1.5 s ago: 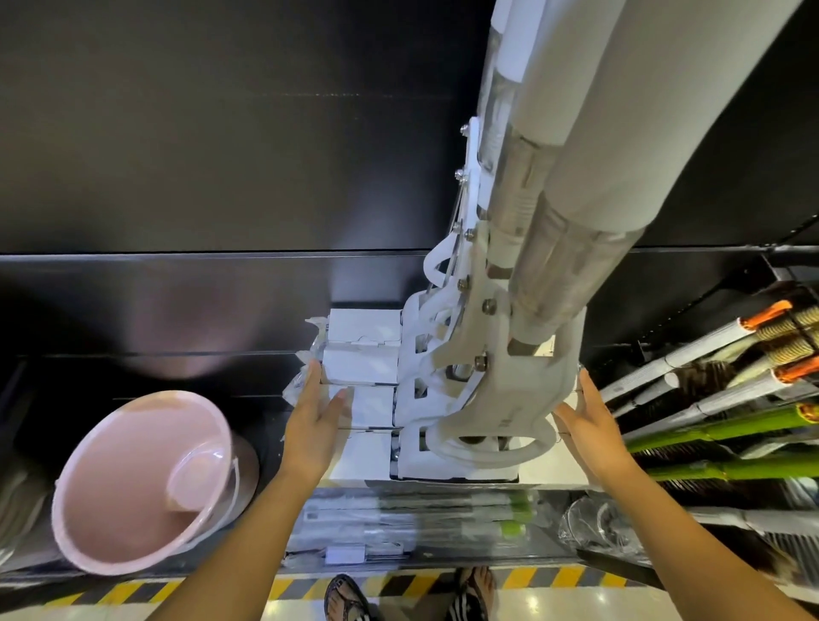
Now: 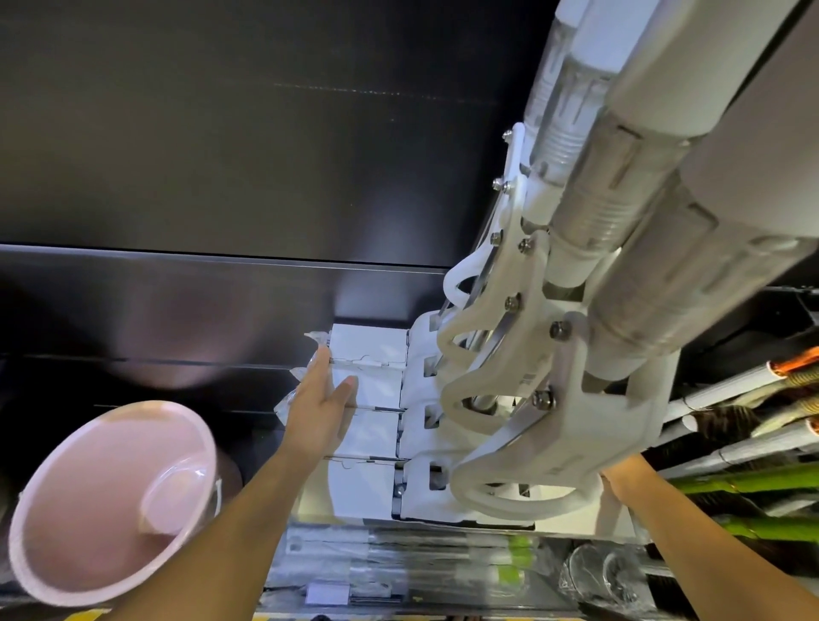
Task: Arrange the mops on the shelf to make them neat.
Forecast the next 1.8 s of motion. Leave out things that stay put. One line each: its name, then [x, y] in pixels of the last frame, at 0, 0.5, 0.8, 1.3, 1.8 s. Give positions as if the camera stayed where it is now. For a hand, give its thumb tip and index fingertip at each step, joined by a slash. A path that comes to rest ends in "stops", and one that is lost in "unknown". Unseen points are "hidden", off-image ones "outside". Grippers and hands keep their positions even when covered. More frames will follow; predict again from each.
bunch of white sponge mops: [493, 410] [502, 408] [485, 400] [472, 397] [467, 410]
left hand: [355, 380]/[352, 350] [358, 380]/[329, 338] [356, 375]/[352, 345] [356, 451]/[328, 411] [365, 539]/[329, 480]

